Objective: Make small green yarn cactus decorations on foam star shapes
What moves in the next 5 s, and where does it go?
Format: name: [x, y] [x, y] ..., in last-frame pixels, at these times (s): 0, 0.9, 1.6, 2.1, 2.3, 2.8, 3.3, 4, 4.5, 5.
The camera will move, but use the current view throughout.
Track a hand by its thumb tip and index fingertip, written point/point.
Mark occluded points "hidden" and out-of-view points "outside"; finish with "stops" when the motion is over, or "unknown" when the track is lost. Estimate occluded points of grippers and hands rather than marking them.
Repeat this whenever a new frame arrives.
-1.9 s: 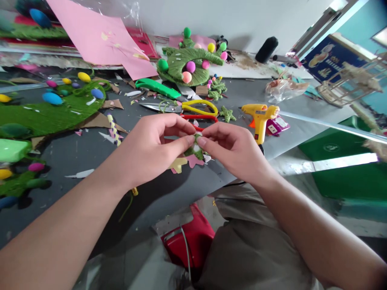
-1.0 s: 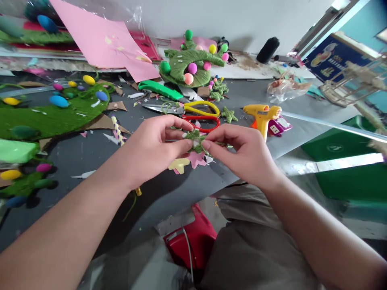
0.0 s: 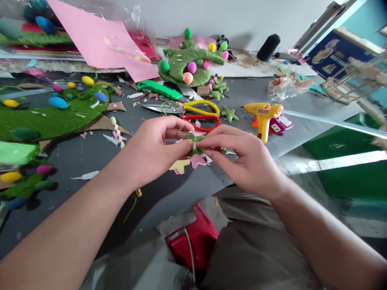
left hand: [199, 142]/[197, 133] [202, 142]/[204, 132] [204, 145]/[203, 137] [206, 152]/[205, 137] [203, 151]/[206, 135] [201, 148]/[202, 133] [204, 151]/[204, 135] [205, 150]/[205, 134] [200, 140]/[202, 133] [200, 143]/[205, 137]
right hand: [212, 151]/[194, 149] [212, 147]/[192, 143] [209, 147]/[195, 145] [213, 147]/[200, 149] [210, 149]/[198, 150] [218, 144]/[215, 142] [207, 148]/[206, 152] [207, 149]/[206, 152] [208, 152]/[200, 154] [206, 153]/[199, 157]

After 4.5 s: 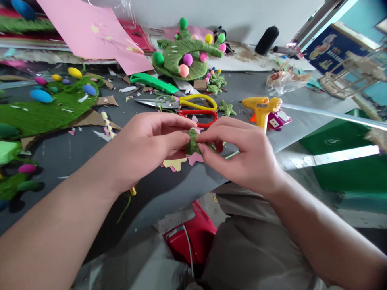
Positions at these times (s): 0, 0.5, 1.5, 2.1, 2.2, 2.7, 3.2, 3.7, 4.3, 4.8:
right hand: [205, 147]/[197, 149] [202, 148]/[196, 152] [216, 155]/[215, 153] [206, 152]/[212, 150] [208, 151]/[208, 145] [207, 148]/[206, 149] [206, 146]/[203, 148] [206, 151]/[196, 148] [210, 146]/[198, 150] [209, 143]/[198, 147]

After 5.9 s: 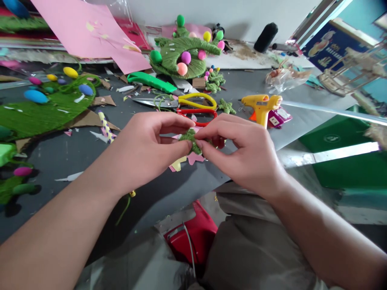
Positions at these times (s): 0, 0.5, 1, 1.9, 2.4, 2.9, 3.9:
small green yarn-wrapped star: [192, 141] [192, 139] [192, 139] [193, 141] [191, 141] [190, 139] [157, 115]
left hand: [196, 143]/[200, 128] [198, 141]/[198, 127] [198, 141]/[198, 128] [199, 139]/[198, 125] [202, 144]/[201, 129] [199, 142]/[202, 128] [156, 119]/[168, 105]
right hand: [205, 143]/[197, 147] [211, 142]/[201, 144] [206, 143]/[205, 149] [200, 135]/[207, 153] [196, 139]/[207, 152] [189, 136]/[206, 152] [201, 114]/[198, 108]

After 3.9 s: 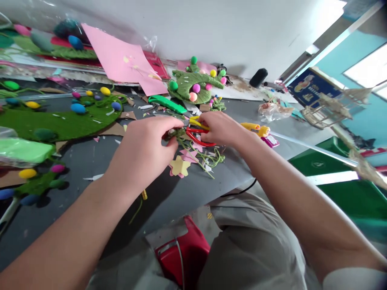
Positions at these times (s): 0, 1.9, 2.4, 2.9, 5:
small green yarn-wrapped star: [175, 134] [184, 136] [184, 136] stops
red and yellow scissors: [192, 128] hidden [229, 157] stops
left hand: [174, 137]/[184, 127] [174, 139]/[185, 134] [175, 139]/[186, 135] stops

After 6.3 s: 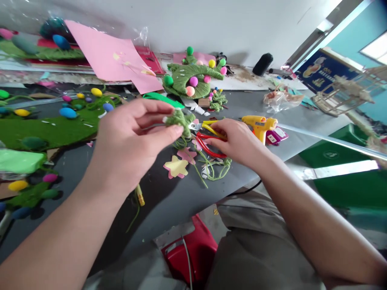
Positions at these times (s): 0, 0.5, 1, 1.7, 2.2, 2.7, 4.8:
small green yarn-wrapped star: [180, 122] [201, 152] [205, 157] [202, 154] [204, 158] [202, 158] [197, 152]
yellow hot glue gun: [259, 126] [259, 126] [259, 126] [259, 126] [259, 126] [259, 126] [266, 121]
left hand: [184, 126]/[176, 110] [206, 157]/[203, 142] [211, 164]/[209, 146] [206, 161]/[204, 144] [211, 156]/[208, 146] [208, 156]/[205, 145] [198, 151]/[193, 140]
right hand: [210, 139]/[213, 137] [212, 150]/[210, 143] [203, 153]/[208, 151] [213, 162]/[206, 161] [215, 160]/[206, 161] [213, 161]/[204, 159] [256, 130]/[256, 132]

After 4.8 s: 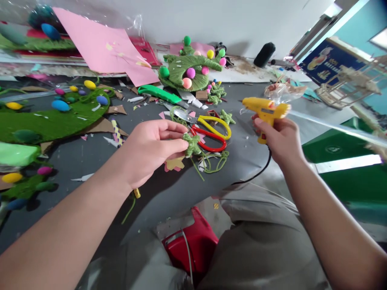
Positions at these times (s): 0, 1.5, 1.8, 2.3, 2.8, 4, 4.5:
small green yarn-wrapped star: [192, 144] [192, 141] [191, 141] [190, 139] [190, 139] [202, 151] [205, 155]
yellow hot glue gun: [265, 112] [241, 149] [242, 149] [242, 149] [242, 149] [256, 116] [248, 118]
left hand: [193, 142]/[189, 132] [190, 140]/[187, 130] [190, 140]/[187, 129] [191, 138]/[185, 128] [191, 138]/[185, 128] [200, 149]/[200, 138] [205, 155]/[205, 143]
right hand: [255, 121]/[255, 124] [226, 158]/[230, 167] [225, 160]/[233, 169] [226, 161]/[228, 165] [227, 160]/[228, 166] [245, 119]/[249, 129] [242, 144]/[238, 142]

